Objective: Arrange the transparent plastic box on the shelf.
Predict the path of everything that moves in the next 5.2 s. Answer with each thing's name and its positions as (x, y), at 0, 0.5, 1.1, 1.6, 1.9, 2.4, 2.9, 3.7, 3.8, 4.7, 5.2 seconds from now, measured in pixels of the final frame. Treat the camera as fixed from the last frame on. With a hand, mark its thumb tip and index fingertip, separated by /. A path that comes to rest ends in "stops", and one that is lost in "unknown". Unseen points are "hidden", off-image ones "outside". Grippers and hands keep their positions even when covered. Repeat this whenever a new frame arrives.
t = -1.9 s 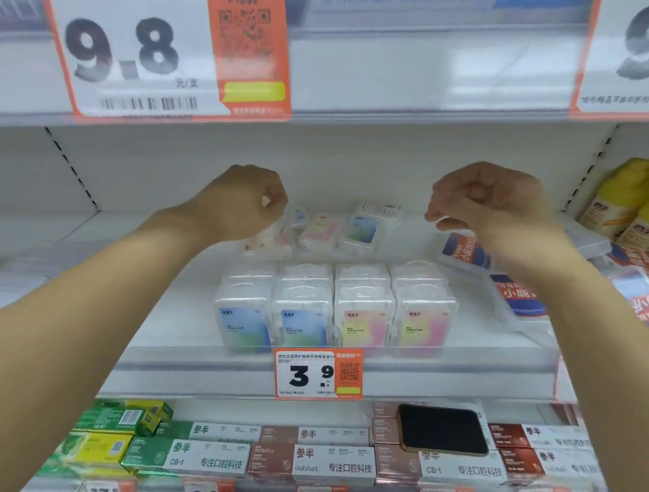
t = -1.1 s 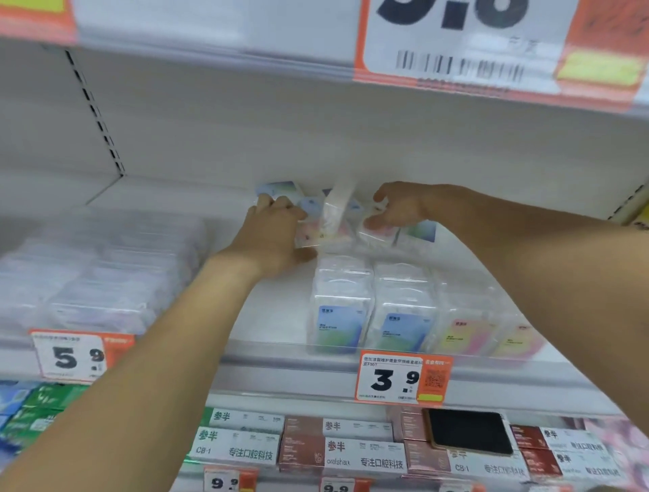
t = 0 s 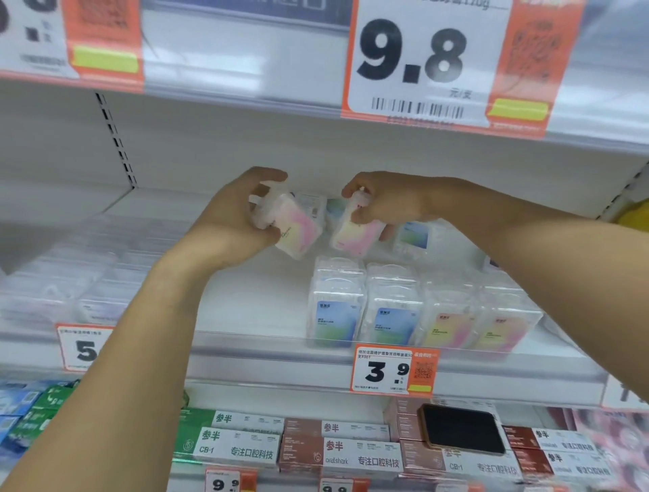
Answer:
clear plastic box with pink-yellow label: (291, 225) (332, 230) (415, 245) (429, 257) (434, 264) stops
clear plastic box with pink-yellow label: (357, 228) (420, 239) (475, 254) (483, 263) (482, 267) (483, 268) stops
clear plastic box with pink-yellow label: (310, 208) hidden hidden hidden hidden hidden hidden (299, 197) (294, 199) (341, 203) (345, 214)
clear plastic box with pink-yellow label: (418, 215) (418, 215) (418, 215) (418, 215) (418, 215) (418, 215) (418, 215) (418, 215) (418, 215) (430, 205) (406, 219)
left hand: (277, 228)/(287, 178) (333, 214)/(330, 187) (423, 240)/(423, 220) (446, 241)/(436, 255) (455, 257)/(440, 267) (455, 260)/(434, 268) (434, 215)/(418, 233) (299, 181)/(294, 201) (281, 175)/(287, 198) (348, 160)/(334, 194) (362, 190)/(342, 196)
right hand: (355, 220)/(342, 196) (421, 229)/(404, 214) (483, 243)/(470, 250) (491, 253)/(475, 256) (488, 261)/(474, 265) (488, 263)/(472, 265) (475, 231)/(461, 243) (354, 224)/(358, 202) (364, 229)/(362, 202) (446, 186)/(445, 204) (423, 200)/(420, 215)

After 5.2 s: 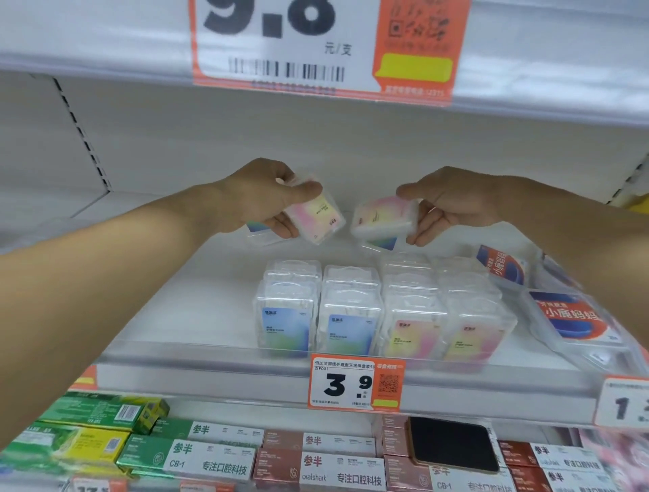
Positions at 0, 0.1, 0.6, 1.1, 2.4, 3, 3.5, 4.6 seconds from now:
clear plastic box with pink-yellow label: (314, 213) (312, 216) (353, 198) (395, 201) (403, 249) stops
clear plastic box with pink-yellow label: (384, 218) (376, 213) (436, 187) (462, 223) (451, 254) (454, 251) stops
clear plastic box with blue-green label: (380, 243) (380, 243) (380, 243) (380, 243) hidden hidden (385, 234) (331, 209)
clear plastic box with blue-green label: (262, 232) (262, 232) (262, 232) (262, 232) hidden hidden (281, 224) (272, 224)
left hand: (323, 186)/(307, 195) (321, 188)/(306, 198) (363, 178)/(349, 188) (389, 212)/(384, 194) (415, 243)/(415, 254) (419, 235)/(417, 246) (284, 208)/(282, 202) (285, 210)/(266, 193)
right hand: (395, 196)/(395, 214) (387, 203)/(382, 219) (449, 201)/(431, 192) (467, 233)/(458, 216) (452, 247)/(439, 257) (459, 252)/(437, 257) (380, 224)/(379, 207) (326, 187)/(335, 180)

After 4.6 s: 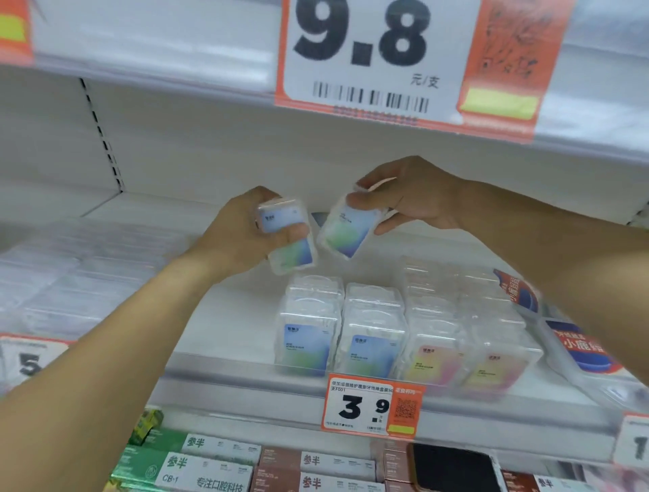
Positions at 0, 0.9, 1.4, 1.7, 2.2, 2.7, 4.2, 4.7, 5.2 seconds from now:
clear plastic box with blue-green label: (350, 225) (363, 269) (371, 275) (373, 275) (373, 274) (373, 280) stops
clear plastic box with blue-green label: (287, 235) (315, 267) (318, 272) stops
clear plastic box with blue-green label: (267, 215) (267, 215) (267, 215) (267, 215) (267, 215) (274, 213) (295, 246) (318, 259) (320, 258)
clear plastic box with blue-green label: (319, 219) (319, 219) (319, 219) (319, 219) (319, 219) (321, 221) (361, 250) (373, 262) (373, 262)
left hand: (307, 224)/(287, 206) (322, 240)/(331, 257) (329, 253)/(332, 279) (328, 253)/(333, 279) (324, 251)/(335, 277) (268, 215)/(269, 223) (305, 221)/(305, 228) (330, 246)/(333, 254) (336, 248)/(334, 262)
right hand: (349, 204)/(356, 197) (346, 254)/(346, 256) (361, 261)/(360, 267) (366, 267)/(367, 275) (362, 264)/(360, 269) (312, 241)/(340, 230) (361, 225)/(365, 241) (372, 248)/(367, 254) (372, 256)/(369, 262)

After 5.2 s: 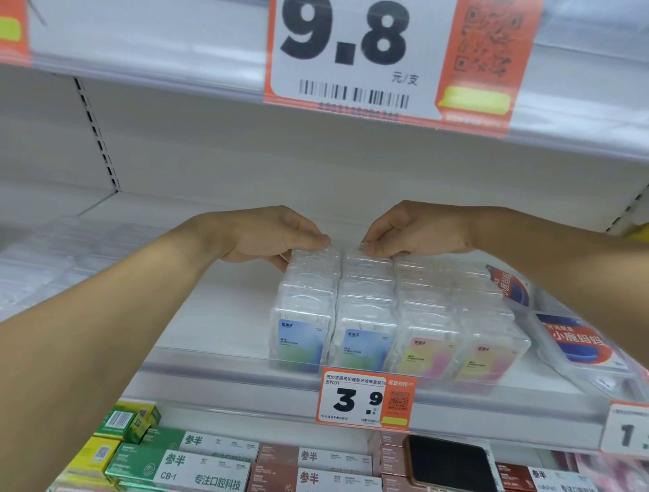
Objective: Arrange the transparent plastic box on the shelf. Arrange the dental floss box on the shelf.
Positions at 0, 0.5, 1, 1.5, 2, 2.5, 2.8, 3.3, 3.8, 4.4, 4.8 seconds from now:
dental floss box with red-blue label: (574, 340) (574, 340) (589, 347) (602, 353) (572, 326) (591, 341) (603, 348) (624, 366) (613, 372) (624, 375) (624, 373)
dental floss box with red-blue label: hidden hidden hidden hidden hidden hidden hidden (565, 316) (532, 311) stops
left hand: (330, 244)/(328, 259) (350, 219)/(349, 227) outside (614, 378)/(605, 330) (583, 363)/(568, 304) (616, 380)/(584, 314) (615, 387)/(607, 323) (628, 363)/(614, 328) (623, 377)/(580, 330) (637, 380)/(609, 339) (639, 373)/(609, 337)
right hand: (365, 252)/(362, 259) (463, 227)/(454, 223) (610, 342)/(615, 327) (643, 375)/outside (631, 363)/outside (608, 342)/(628, 315) (631, 350)/outside outside outside outside (624, 314)/(633, 270)

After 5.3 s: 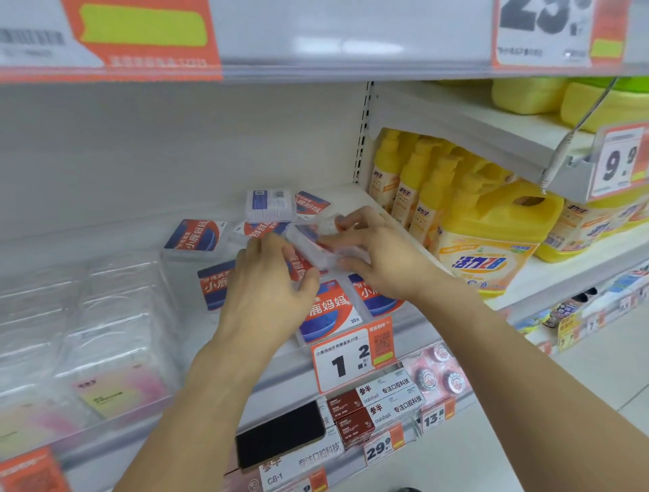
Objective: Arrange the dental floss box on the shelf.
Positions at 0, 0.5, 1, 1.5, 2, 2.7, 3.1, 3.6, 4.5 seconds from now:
dental floss box with red-blue label: (299, 266) (292, 269) (287, 264) hidden hidden hidden (259, 232) stops
dental floss box with red-blue label: (307, 246) (300, 235) (300, 235) (299, 247) (301, 246) (272, 206) (273, 211) (289, 250) (310, 256)
dental floss box with red-blue label: (345, 241) (347, 236) (338, 223) (329, 222) (364, 232) (307, 243) (340, 242) (340, 221) (357, 243)
left hand: (318, 266)/(288, 246) (307, 261)/(290, 220) (295, 263)/(273, 220) (305, 256)/(295, 221) (318, 258)/(290, 218) (259, 214)/(253, 194) (259, 224)/(255, 203) (284, 257)/(282, 229) (315, 260)/(306, 228)
right hand: (339, 258)/(322, 239) (334, 245)/(338, 220) (321, 239)/(335, 208) (323, 237)/(338, 206) (361, 261)/(361, 211) (298, 278)/(304, 230) (316, 267)/(324, 240) (340, 242)/(337, 210) (356, 241)/(357, 220)

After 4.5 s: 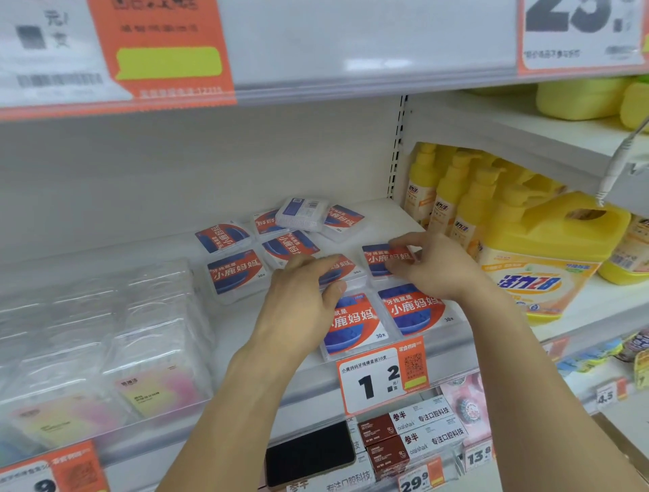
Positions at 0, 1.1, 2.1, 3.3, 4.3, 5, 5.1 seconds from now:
dental floss box with red-blue label: (290, 246) (290, 246) (281, 248) (401, 248) (387, 256) stops
dental floss box with red-blue label: (339, 271) (337, 275) (330, 283) (330, 283) hidden hidden hidden
dental floss box with red-blue label: (388, 259) (382, 264) hidden (383, 274) hidden hidden hidden
dental floss box with red-blue label: (236, 272) (236, 272) (236, 272) (332, 246) (331, 264) stops
left hand: (344, 276)/(336, 243) (345, 283)/(339, 259) (269, 241)/(252, 235) (341, 282)/(336, 235) (355, 284)/(317, 246) stops
right hand: (388, 256)/(389, 235) (388, 277)/(389, 255) (280, 265)/(298, 248) (402, 241)/(394, 239) (383, 269)/(394, 239) (383, 268)/(393, 238) (383, 263)/(396, 231)

